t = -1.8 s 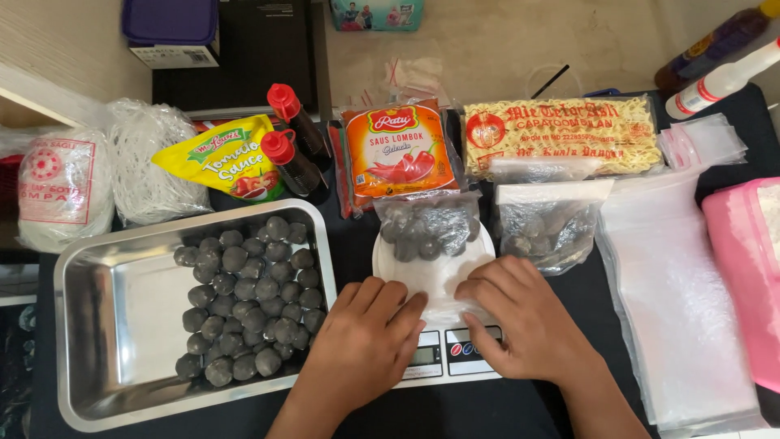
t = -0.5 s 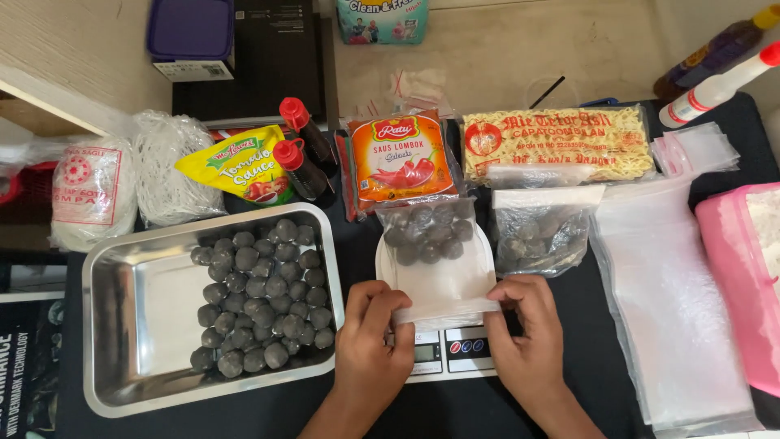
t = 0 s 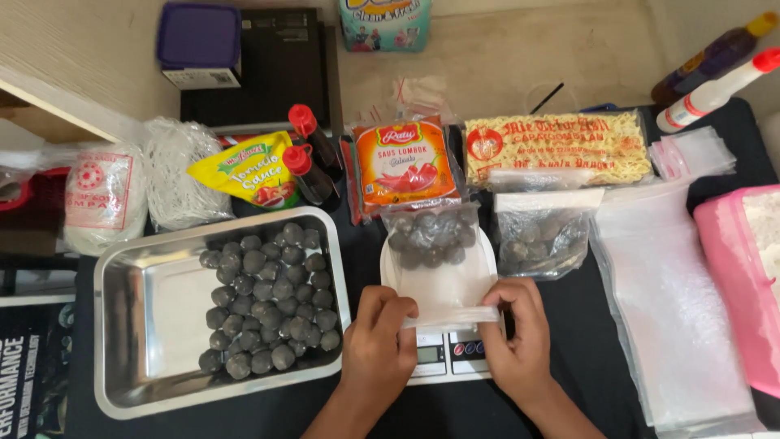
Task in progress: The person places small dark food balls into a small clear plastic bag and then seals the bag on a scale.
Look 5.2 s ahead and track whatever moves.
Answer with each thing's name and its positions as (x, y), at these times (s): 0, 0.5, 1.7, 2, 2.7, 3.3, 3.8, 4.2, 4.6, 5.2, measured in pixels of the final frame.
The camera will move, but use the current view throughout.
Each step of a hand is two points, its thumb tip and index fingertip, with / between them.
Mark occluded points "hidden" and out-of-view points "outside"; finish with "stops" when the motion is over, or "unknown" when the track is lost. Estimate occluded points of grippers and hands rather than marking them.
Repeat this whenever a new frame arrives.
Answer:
clear plastic bag of dark food balls: (438, 262) (438, 261) (439, 266) (439, 267) (440, 275) (440, 276) (440, 277) stops
left hand: (398, 324)/(412, 313) (403, 320)/(415, 305) (399, 319)/(405, 301) (403, 324)/(405, 302) (422, 330)/(421, 304) (423, 326)/(426, 310) (421, 325)/(423, 311) (404, 319)/(420, 318) (427, 341)/(425, 318) (411, 341)/(414, 322)
right hand: (487, 305)/(485, 309) (491, 314)/(493, 309) (506, 306)/(491, 302) (496, 325)/(478, 309) (482, 331)/(489, 325) (480, 320)/(491, 319) (486, 327)/(488, 322) (483, 318)/(487, 324) (484, 330)/(493, 322) (486, 334)/(501, 331)

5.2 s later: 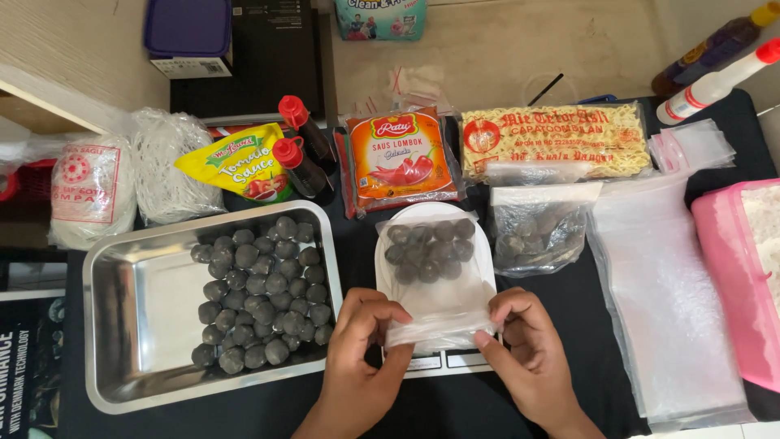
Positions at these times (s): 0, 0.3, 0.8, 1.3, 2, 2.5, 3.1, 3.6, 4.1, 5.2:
clear plastic bag of dark food balls: (434, 279) (435, 280) (435, 280) (434, 276) (432, 259) (433, 259) (436, 264) (437, 264) (438, 264) (437, 271)
left hand: (406, 337)/(409, 319) (398, 336)/(408, 328) (396, 335)/(403, 332) (399, 341)/(422, 289) (437, 351)/(442, 298) (408, 333)/(422, 315) (372, 341)/(401, 285) (374, 323)/(406, 295) (381, 306)/(401, 291) (376, 307)/(401, 302)
right hand: (481, 330)/(496, 327) (487, 330)/(493, 332) (493, 328)/(478, 327) (488, 335)/(454, 287) (475, 329)/(438, 294) (488, 330)/(456, 298) (501, 330)/(475, 310) (496, 305)/(479, 293) (499, 290)/(492, 289) (493, 301)/(486, 291)

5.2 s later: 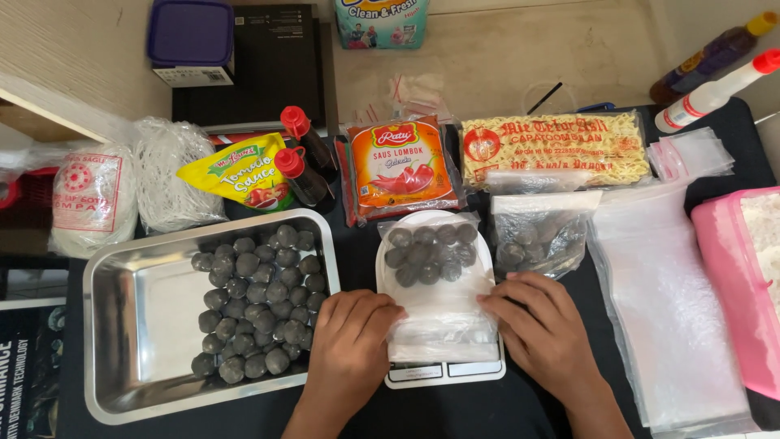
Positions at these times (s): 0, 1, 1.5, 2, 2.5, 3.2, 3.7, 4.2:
clear plastic bag of dark food balls: (436, 280) (438, 288) (437, 289) (439, 288) (439, 301) (436, 299) (441, 280) (438, 280)
left hand: (375, 317)/(400, 312) (382, 319)/(404, 313) (387, 320)/(402, 313) (388, 326)/(405, 317) (382, 343)/(406, 315) (383, 325)/(403, 309) (397, 294)/(400, 291) (386, 312)/(388, 293)
right hand: (492, 311)/(485, 301) (496, 325)/(480, 318) (498, 319)/(479, 313) (501, 326)/(479, 313) (485, 331)/(476, 306) (496, 314)/(479, 304) (501, 287)/(487, 302) (495, 307)/(489, 291)

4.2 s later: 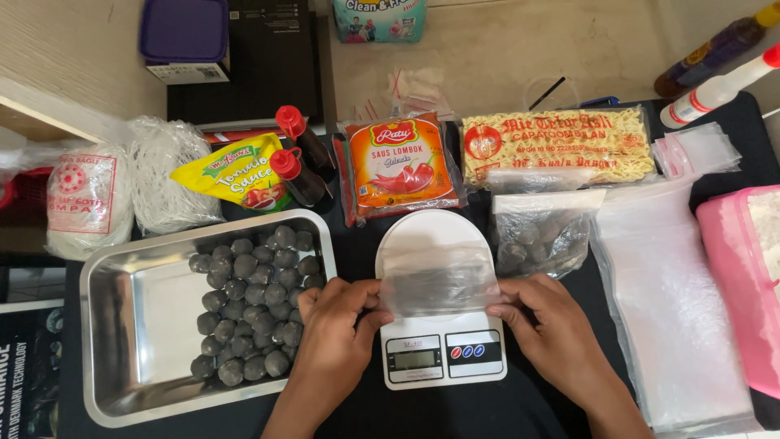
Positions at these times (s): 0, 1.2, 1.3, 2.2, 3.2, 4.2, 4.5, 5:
left hand: (387, 313)/(389, 294) (391, 297)/(390, 309) (392, 296)/(389, 307) (391, 303)/(386, 287) (404, 322)/(418, 321) (410, 328)/(416, 314) (409, 319)/(413, 305) (420, 331)/(414, 297)
right hand: (497, 307)/(491, 291) (492, 288)/(487, 307) (488, 285)/(486, 304) (505, 296)/(517, 278) (499, 307)/(496, 298) (557, 299)/(523, 299) (528, 319)/(525, 295) (442, 328)/(447, 319)

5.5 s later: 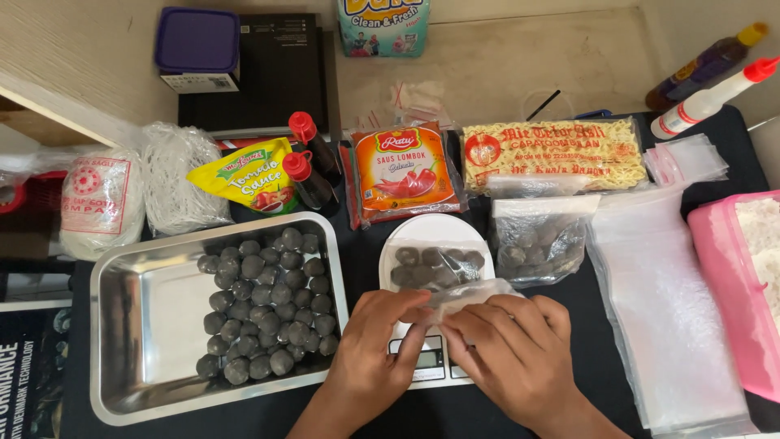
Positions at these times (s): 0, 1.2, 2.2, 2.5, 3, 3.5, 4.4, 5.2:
clear plastic bag of dark food balls: (444, 282) (444, 290) (441, 292) (439, 291) (438, 291) (437, 293) (444, 300) (435, 283)
left hand: (425, 323)/(427, 298) (431, 334)/(436, 335) (431, 340)/(432, 344) (436, 343)/(432, 345) (424, 335)/(429, 339) (404, 325)/(418, 328) (393, 339)/(420, 320) (443, 335)/(404, 334)
right hand: (444, 322)/(453, 319) (457, 381)/(438, 351) (460, 371)/(454, 380) (446, 358)/(434, 343) (467, 351)/(448, 333) (460, 358)/(454, 337) (506, 320)/(534, 340) (532, 335)/(547, 330)

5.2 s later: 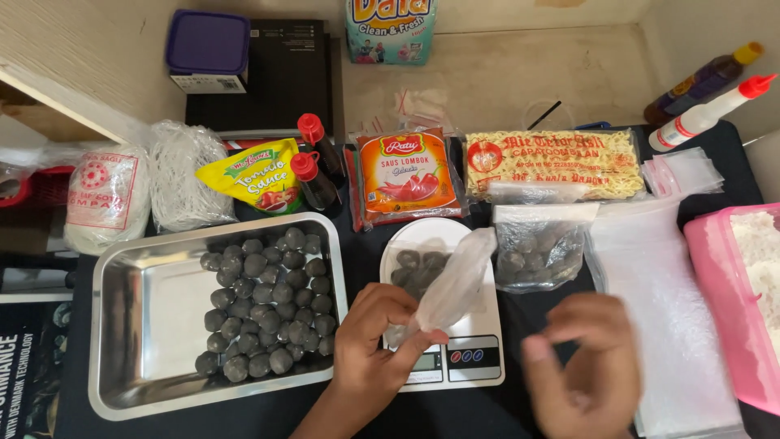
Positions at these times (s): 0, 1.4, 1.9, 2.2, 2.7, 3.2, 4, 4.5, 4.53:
clear plastic bag of dark food balls: (440, 283) (448, 290) (452, 316) (454, 324) (458, 329) (448, 321) (447, 318) (461, 267) (460, 261)
left hand: (447, 335)/(408, 332) (419, 324)/(416, 329) (460, 393)/(444, 406) (442, 400)/(415, 412) outside (380, 341)/(414, 307) (395, 351)/(417, 338) (410, 287)/(393, 323) (409, 286)/(398, 322)
right hand: (534, 336)/(549, 332) (499, 355)/(495, 333) (488, 426)/(478, 406) (566, 368)/(543, 367) outside/(555, 391) (486, 353)/(480, 312) (498, 354)/(479, 339) (507, 298)/(496, 317) (506, 295)/(495, 314)

